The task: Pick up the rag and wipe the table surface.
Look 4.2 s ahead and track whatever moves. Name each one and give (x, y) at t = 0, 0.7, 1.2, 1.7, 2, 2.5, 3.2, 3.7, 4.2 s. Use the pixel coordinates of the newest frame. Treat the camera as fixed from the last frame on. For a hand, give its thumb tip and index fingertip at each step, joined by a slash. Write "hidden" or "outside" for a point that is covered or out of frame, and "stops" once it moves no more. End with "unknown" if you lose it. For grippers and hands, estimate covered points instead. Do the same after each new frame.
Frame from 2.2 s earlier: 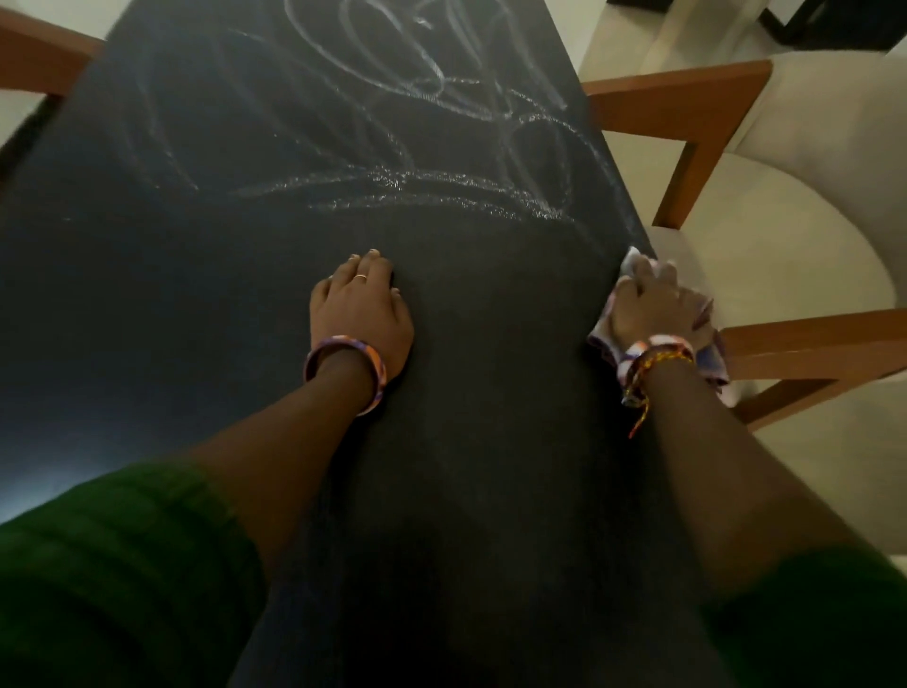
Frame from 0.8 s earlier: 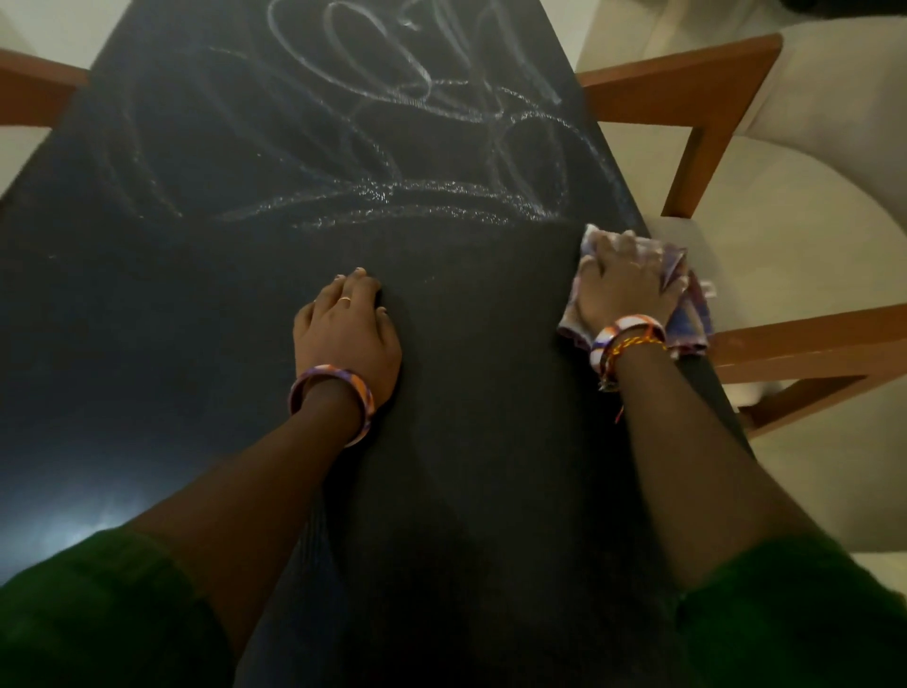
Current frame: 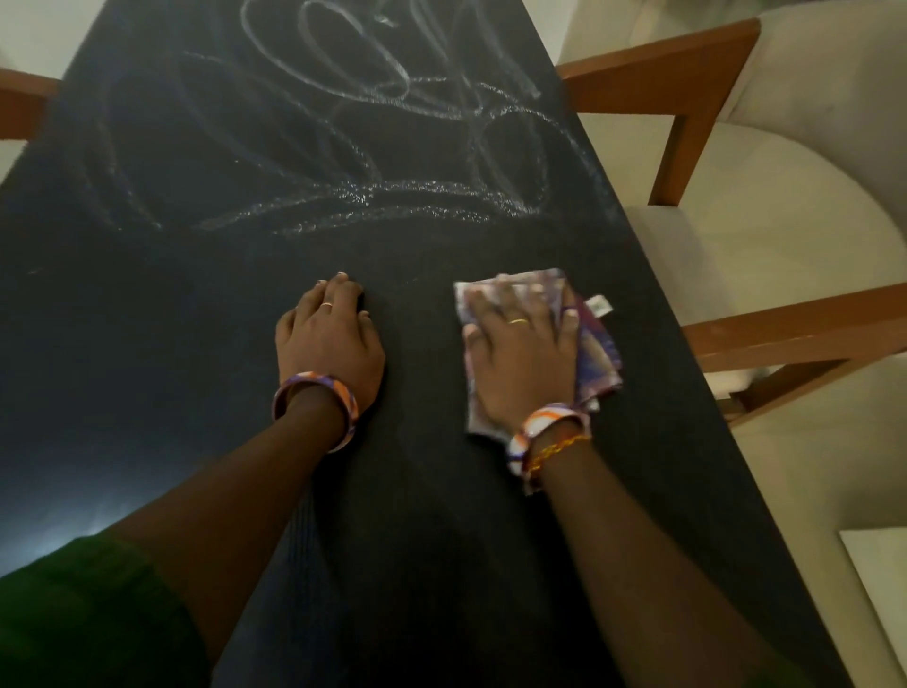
purple and white patterned rag: (534, 348) (652, 420) (648, 344) (739, 595) (463, 435) outside outside (517, 310) (701, 493)
left hand: (362, 310)/(354, 286) (361, 311)/(353, 290) (358, 311)/(352, 290) (349, 366)/(347, 324) (245, 492)/(263, 440) outside outside (160, 581)/(175, 543) outside
right hand: (465, 319)/(462, 276) (578, 400)/(602, 334) (595, 329)/(605, 286) (660, 522)/(681, 466) (370, 435)/(373, 381) (530, 633)/(566, 567) outside (454, 298)/(464, 260) (670, 481)/(657, 420)

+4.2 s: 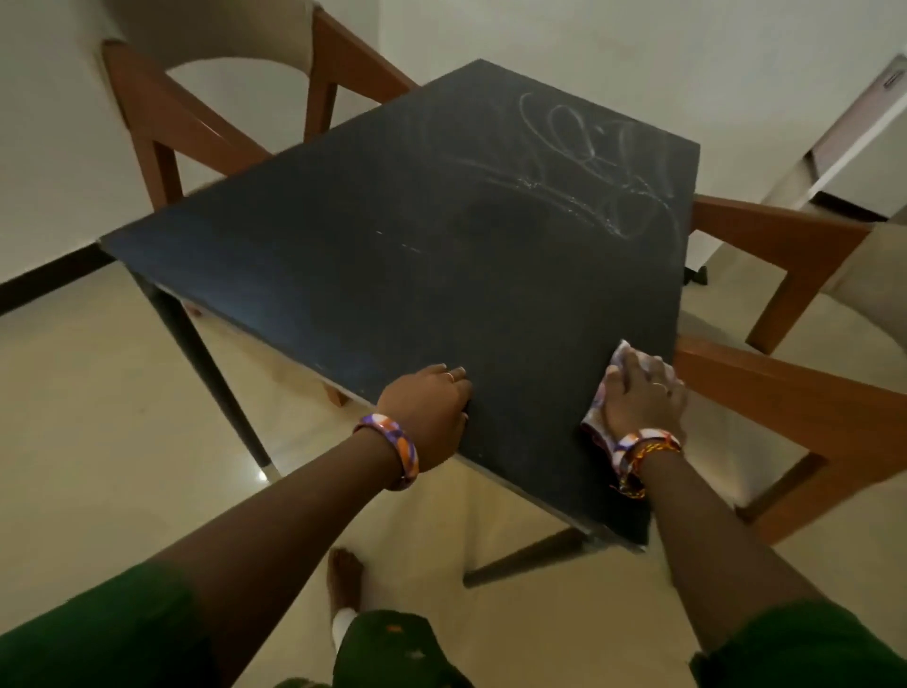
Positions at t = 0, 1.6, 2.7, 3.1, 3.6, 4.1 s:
purple and white patterned rag: (632, 404) outside outside (824, 167) (750, 118) (667, 92)
left hand: (475, 412)/(482, 383) outside/(904, 324) outside/(890, 233) (830, 174)/(808, 169) (746, 132)/(730, 135) (670, 113)/(662, 116)
right hand: (614, 373)/(628, 348) outside outside (822, 164)/(805, 160) (750, 114)/(736, 114) (669, 95)/(661, 97)

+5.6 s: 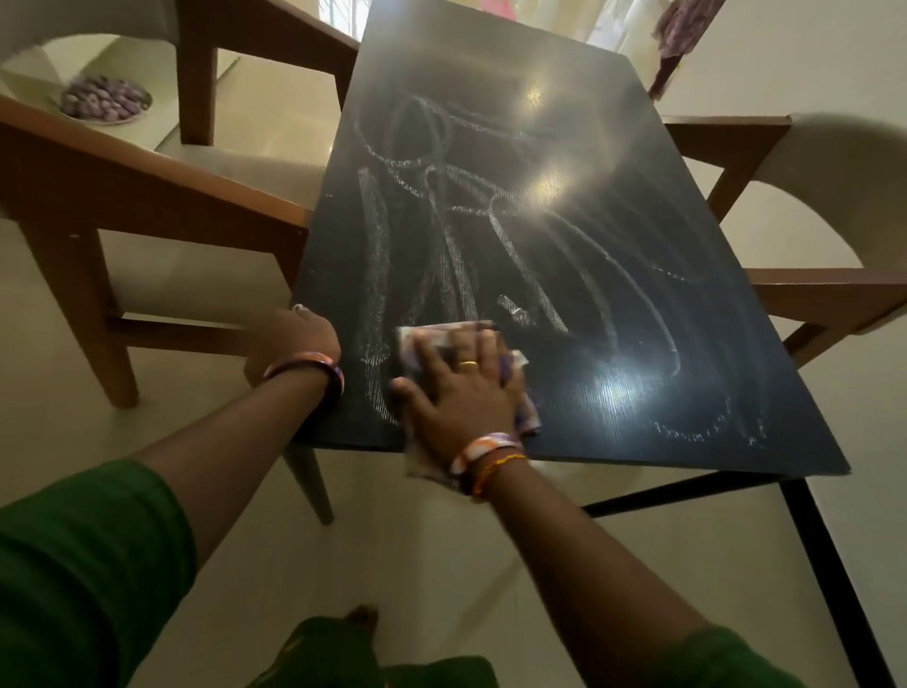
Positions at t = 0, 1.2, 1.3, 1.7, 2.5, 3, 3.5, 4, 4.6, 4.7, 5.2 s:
purple and white patterned rag: (461, 394) (566, 455) (453, 454) (579, 465) (579, 467) (513, 453) (392, 435) (536, 430) (582, 434) (564, 427) (491, 419)
left hand: (292, 305)/(281, 328) (303, 360)/(278, 342) (302, 360)/(273, 339) (296, 371)/(274, 347) (292, 370)/(280, 347) (284, 385)/(283, 404) (282, 383)/(281, 400) (283, 379)/(285, 401) (290, 380)/(277, 407) (292, 380)/(278, 407) (294, 386)/(264, 400)
right hand: (401, 384)/(419, 334) (487, 423)/(523, 370) (385, 445)/(411, 371) (538, 473)/(556, 388) (540, 462)/(544, 392) (498, 459)/(502, 383) (342, 445)/(332, 373) (473, 398)/(501, 349) (535, 395)/(565, 358) (522, 391)/(555, 355) (459, 395)/(481, 344)

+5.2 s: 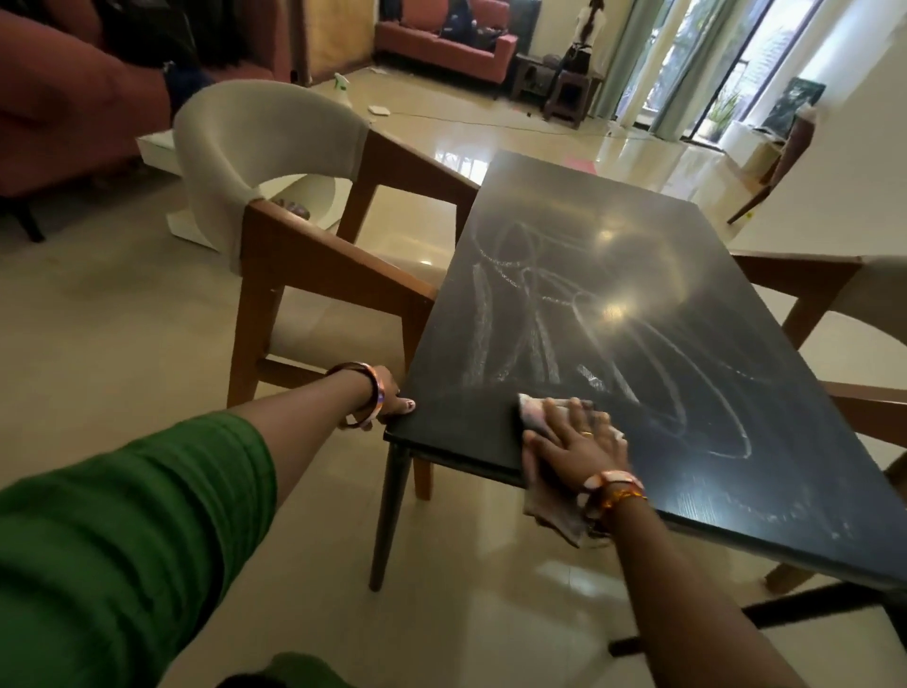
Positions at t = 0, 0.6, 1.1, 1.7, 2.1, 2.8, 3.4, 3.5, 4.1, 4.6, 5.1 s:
purple and white patterned rag: (570, 461) (506, 453) (493, 433) (564, 445) (564, 434) (571, 422) (511, 401) (587, 414) (550, 404) (461, 406) (549, 435)
left hand: (415, 405)/(388, 414) (412, 405)/(390, 411) (411, 396)/(403, 406) (412, 392)/(407, 399) (406, 393)/(406, 404) (410, 396)/(403, 402) (411, 396)/(398, 409) (410, 396)/(400, 407) (410, 396)/(404, 408) stops
right hand: (544, 433)/(565, 397) (480, 425)/(496, 387) (452, 404)/(473, 371) (528, 412)/(555, 388) (528, 403)/(549, 378) (547, 390)/(563, 370) (491, 370)/(500, 346) (557, 377)/(567, 357) (514, 374)/(531, 353) (428, 384)/(442, 353) (513, 400)/(540, 380)

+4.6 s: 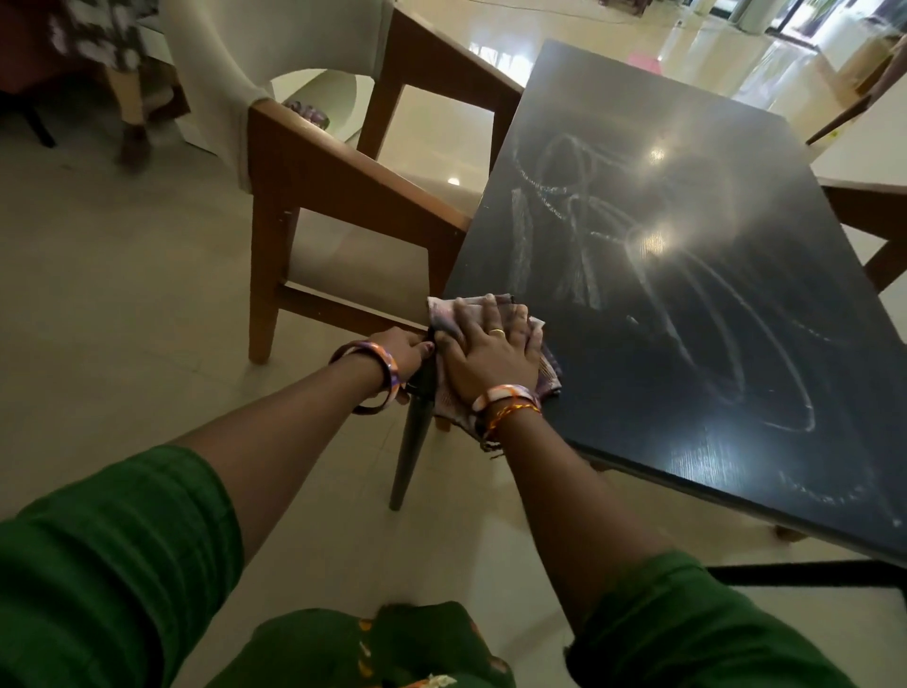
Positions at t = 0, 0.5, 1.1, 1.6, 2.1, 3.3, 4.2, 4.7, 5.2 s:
purple and white patterned rag: (490, 357) (586, 394) (606, 339) (637, 347) (567, 300) (531, 254) (556, 301) (537, 299) (522, 293)
left hand: (433, 343)/(430, 358) (429, 337)/(431, 358) (439, 291)/(433, 329) (437, 292)/(431, 328) (439, 290)/(434, 327) (438, 291)/(444, 333) (441, 290)/(446, 334) stops
right hand: (454, 332)/(471, 296) (549, 355)/(581, 332) (574, 303)/(600, 286) (601, 310)/(624, 292) (533, 273)/(550, 252) (495, 234)/(507, 213) (514, 269)/(536, 246) (495, 276)/(508, 244) (485, 284)/(491, 245)

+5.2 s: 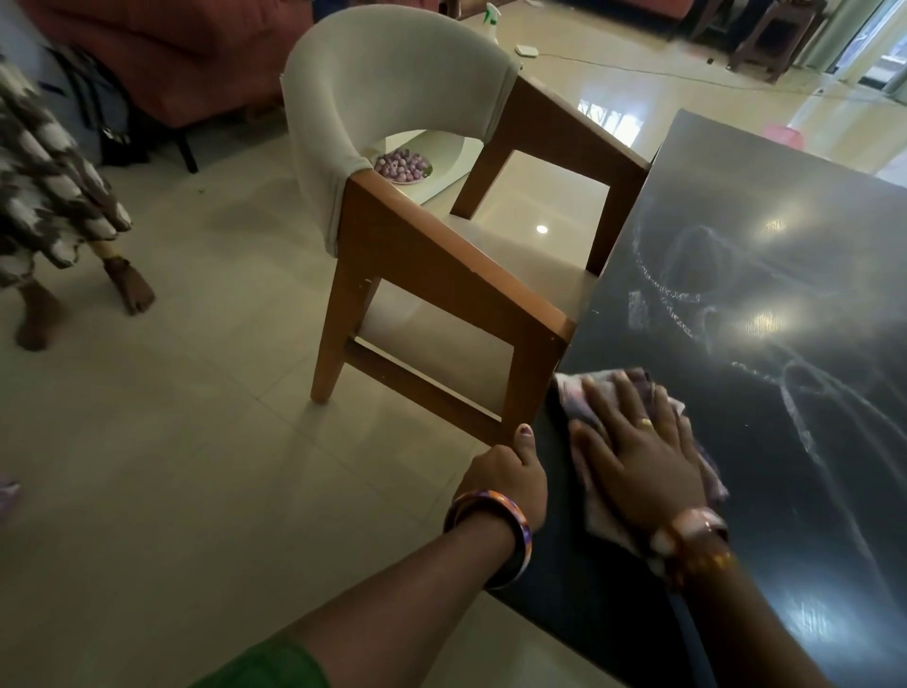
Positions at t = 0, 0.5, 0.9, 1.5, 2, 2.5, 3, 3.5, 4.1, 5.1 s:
purple and white patterned rag: (636, 454) (649, 451) (655, 443) (705, 603) (639, 472) (621, 434) (612, 426) (592, 386) (596, 638) outside
left hand: (524, 421)/(526, 476) (522, 421)/(515, 464) (521, 422)/(507, 454) (524, 425)/(508, 454) (521, 424)/(508, 455) (525, 429)/(518, 467) (526, 429)/(529, 481) (500, 422)/(507, 462) (457, 511)/(481, 528) (509, 541)/(474, 530)
right hand: (586, 432)/(599, 375) (597, 409)/(615, 367) (602, 402)/(627, 369) (648, 529)/(681, 483) (585, 423)/(609, 382) (570, 394)/(588, 354) (560, 383)/(577, 342) (542, 358)/(562, 323) (529, 625)/(553, 540) outside

